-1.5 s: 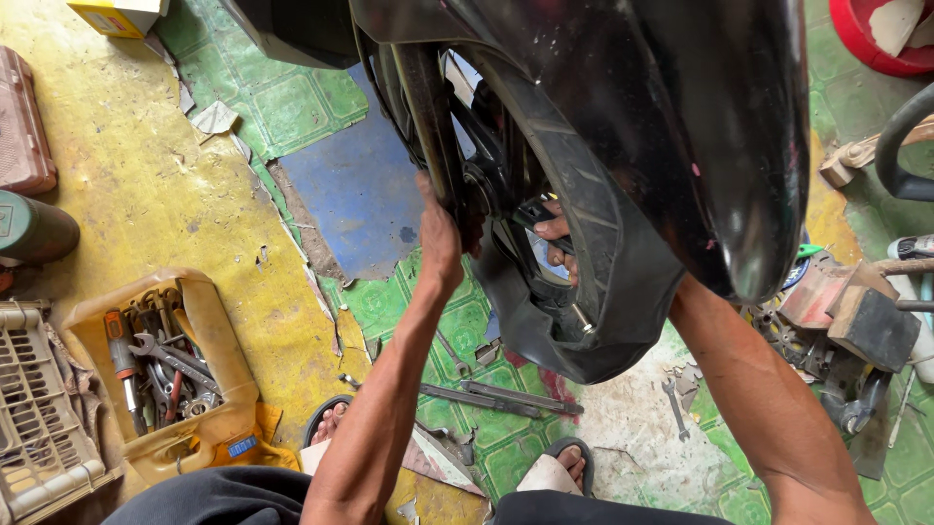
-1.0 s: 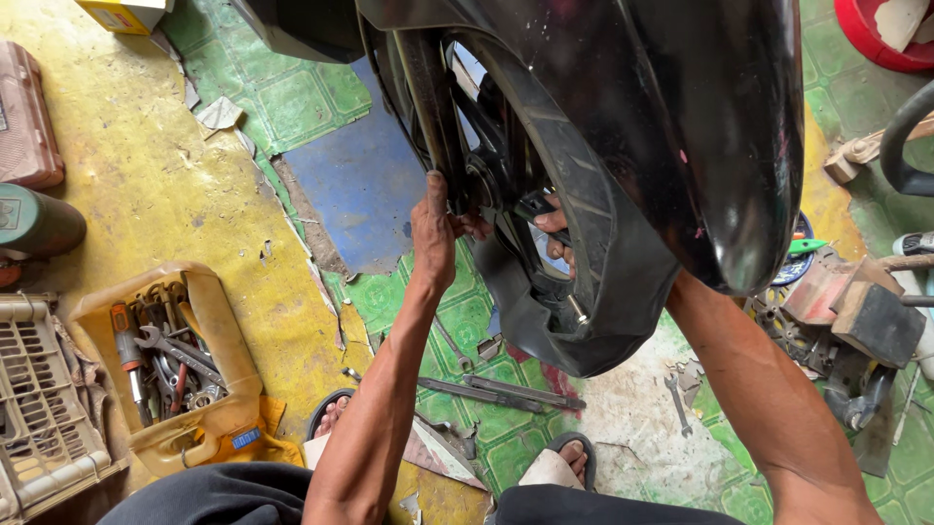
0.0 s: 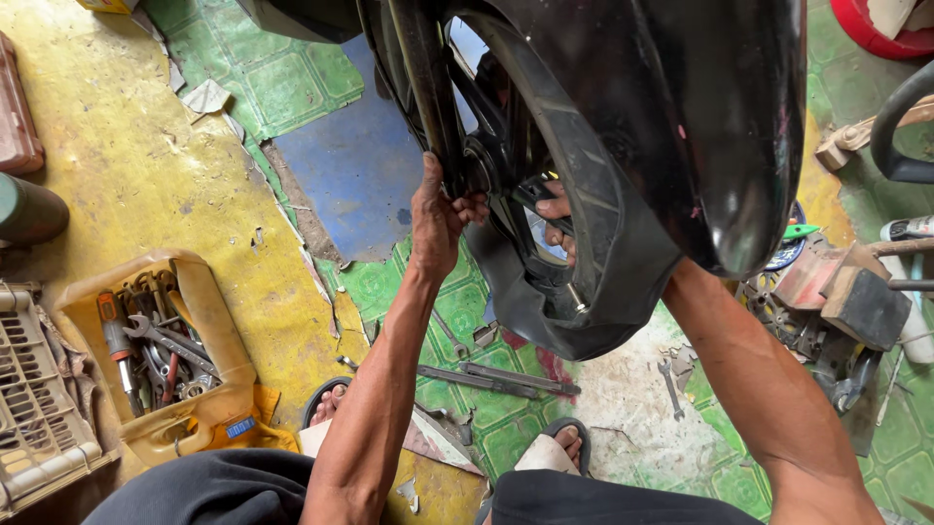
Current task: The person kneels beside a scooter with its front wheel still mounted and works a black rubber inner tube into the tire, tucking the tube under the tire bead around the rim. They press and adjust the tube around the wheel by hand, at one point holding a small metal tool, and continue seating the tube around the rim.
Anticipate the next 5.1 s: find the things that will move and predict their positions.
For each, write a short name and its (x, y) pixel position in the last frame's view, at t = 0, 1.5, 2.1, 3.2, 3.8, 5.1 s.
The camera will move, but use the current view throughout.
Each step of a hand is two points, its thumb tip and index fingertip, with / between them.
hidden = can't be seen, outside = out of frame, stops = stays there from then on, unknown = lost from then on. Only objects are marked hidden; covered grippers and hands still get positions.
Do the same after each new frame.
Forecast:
left hand: (424, 162)/(472, 176) (469, 196)/(449, 173) (470, 197)/(456, 172) (476, 194)/(462, 173) (476, 195)/(461, 172) (481, 200)/(460, 168)
right hand: (556, 210)/(548, 189) (558, 196)/(544, 177) (559, 182)/(545, 167) (584, 119)/(594, 92) (590, 120)/(597, 95) (584, 132)/(588, 112)

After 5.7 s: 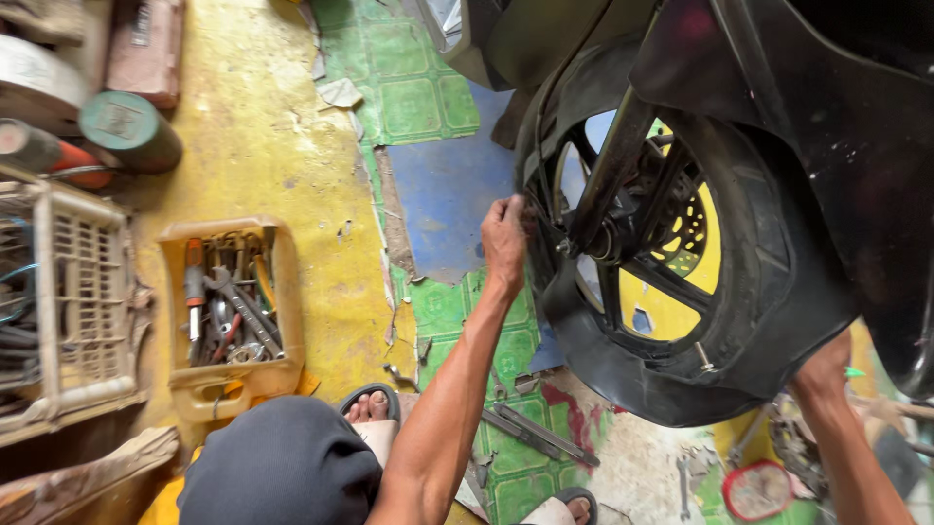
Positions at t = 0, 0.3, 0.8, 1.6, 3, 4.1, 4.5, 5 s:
thin black cable: (537, 153) (544, 139) (543, 136) (519, 113) (529, 124) (529, 127) (525, 130) (538, 118)
left hand: (524, 177)/(535, 186) (557, 176)/(571, 178) (557, 181)/(564, 176) (544, 145)/(549, 140) (551, 153)/(558, 150) (554, 154)/(561, 162) (551, 156)/(558, 160) (554, 141)/(561, 177)
right hand: (756, 314)/(765, 303) (696, 494)/(693, 470) (577, 307)/(618, 235) (561, 236)/(576, 207) (561, 233)/(577, 203) (563, 236)/(574, 214) (563, 242)/(577, 199) (571, 251)/(587, 237)

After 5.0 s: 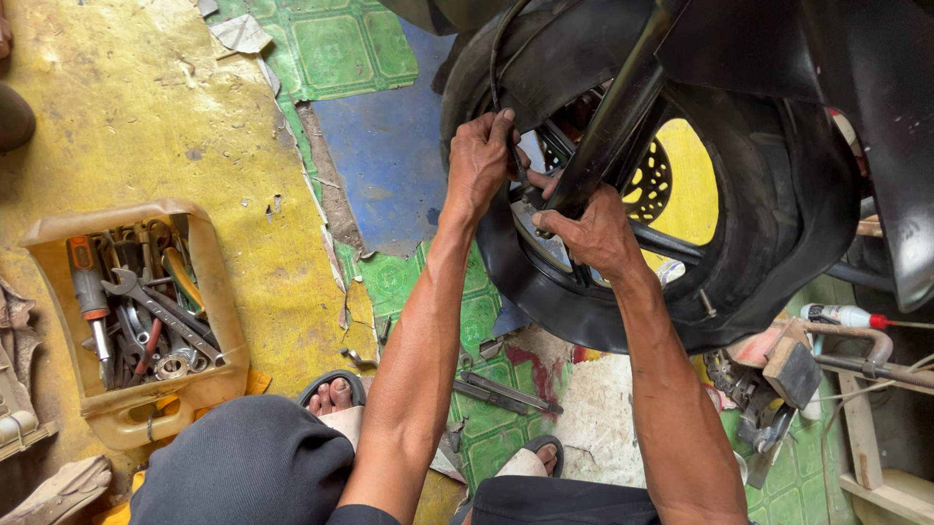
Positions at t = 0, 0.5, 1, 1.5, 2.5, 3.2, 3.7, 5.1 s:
black scooter wheel with tire and inner tube: (613, 187) (613, 184) (612, 181) (610, 181) (609, 177) (606, 178) (590, 182) (623, 186)
thin black cable: (493, 70) (468, 96) (475, 93) (467, 93) (467, 103) (472, 108) (473, 109) (481, 72)
left hand: (512, 97)/(520, 138) (493, 119)/(511, 142) (498, 120)/(507, 152) (497, 125)/(500, 136) (505, 135)/(513, 153) (510, 146)/(523, 154) (510, 145)/(520, 155) (485, 80)/(496, 120)
right hand: (535, 218)/(551, 202) (540, 212)/(555, 203) (544, 218)/(558, 208) (541, 215)/(554, 195) (541, 193)/(554, 194) (544, 193)/(550, 197) (583, 221)/(588, 216) (555, 164)/(560, 187)

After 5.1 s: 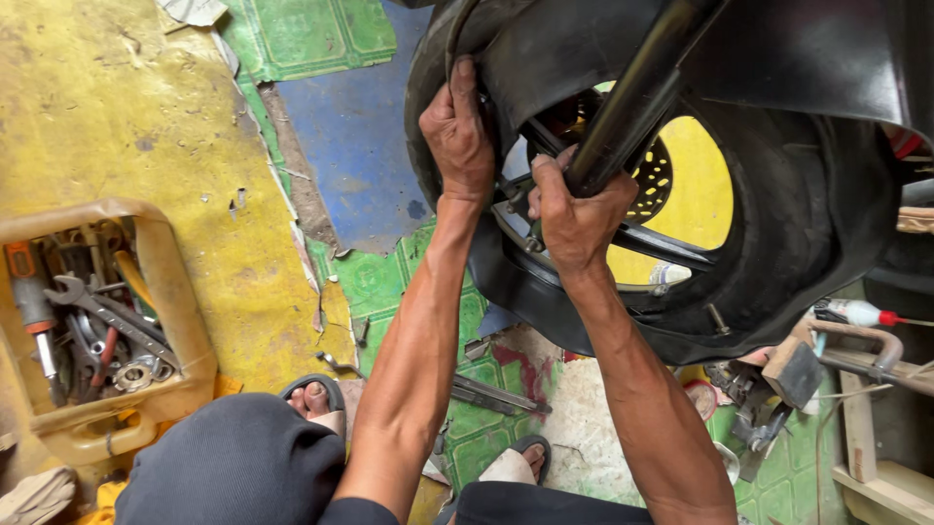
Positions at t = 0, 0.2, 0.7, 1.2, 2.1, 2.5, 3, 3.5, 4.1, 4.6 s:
black scooter wheel with tire and inner tube: (620, 182) (619, 183) (604, 180) (586, 202) stops
thin black cable: (452, 51) (456, 49) (470, 87) (510, 124) stops
long silver ring wrench: hidden hidden hidden (419, 429) (419, 429) (419, 429) (419, 429) (445, 382) (481, 320) (492, 325)
small metal axle nut: (429, 262) (429, 262) (429, 262) (429, 262) hidden hidden (512, 223) stops
left hand: (463, 59)/(478, 105) (463, 57)/(478, 105) (466, 99)/(465, 104) (508, 190)/(501, 198) (460, 223)/(446, 233) (507, 216)/(500, 221) (523, 231)/(505, 229) (517, 239)/(512, 225) (505, 236)/(506, 227) (510, 235)/(514, 224)
right hand: (543, 158)/(549, 184) (545, 154)/(552, 181) (528, 129)/(533, 159) (469, 299)/(470, 282) (424, 324)/(436, 317) (432, 324)/(445, 313) (458, 363)/(463, 353) (371, 404)/(371, 380) (479, 320)/(482, 322) (500, 340)/(503, 337)

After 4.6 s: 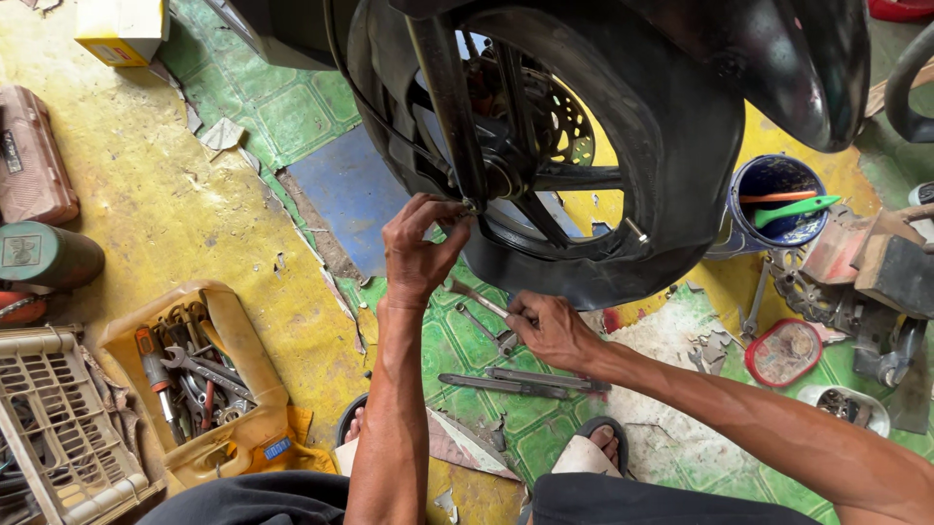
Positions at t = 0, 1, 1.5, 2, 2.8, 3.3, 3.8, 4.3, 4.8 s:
long silver ring wrench: (493, 306) (505, 309) (500, 298) (491, 303) (440, 272) (439, 294) (443, 285) (447, 275) (449, 273)
left hand: (465, 217)/(461, 206) (470, 209)/(448, 199) (472, 215)/(456, 219) (469, 208)/(468, 227) (448, 225)/(447, 226) (434, 198)/(453, 228) (477, 213)/(459, 230) (462, 210)/(466, 233) (463, 208)/(453, 216)
right hand: (511, 321)/(518, 318) (517, 308)/(492, 305) (494, 292)/(491, 305) (481, 283)/(488, 314) (465, 300)/(472, 308) (471, 332)/(467, 300) (626, 262)/(615, 235) (591, 154)/(584, 121) (584, 140)/(576, 109)

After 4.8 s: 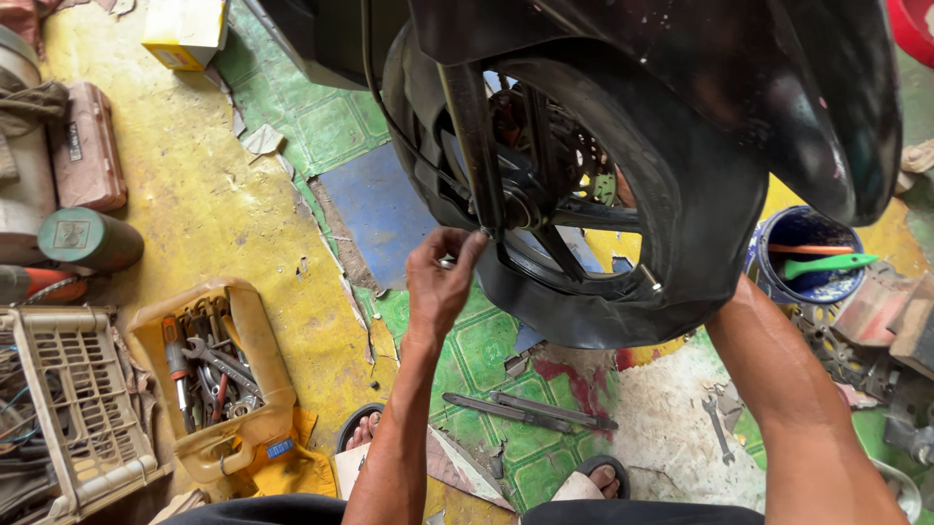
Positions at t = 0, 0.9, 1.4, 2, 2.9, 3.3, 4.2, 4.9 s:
black scooter wheel with tire and inner tube: (540, 200) (540, 200) (540, 200) (535, 203) (546, 279) (565, 321) stops
long silver ring wrench: (460, 297) (464, 295) (473, 304) (477, 256) hidden hidden hidden hidden
short metal wrench: hidden hidden hidden hidden hidden (627, 235) (635, 139) (643, 164)
left hand: (480, 234)/(471, 240) (451, 237)/(456, 236) (459, 236)/(462, 247) (468, 239)/(471, 242) (449, 219)/(450, 205) (455, 250)/(463, 244) (443, 258)/(458, 259) (447, 221)/(454, 216)
right hand: (610, 175)/(604, 143) (625, 199)/(620, 171) (628, 194)/(620, 167) (633, 198)/(625, 174) (633, 202)/(617, 182) (621, 238)/(594, 212) (624, 134)/(619, 143) (612, 76)/(611, 109)

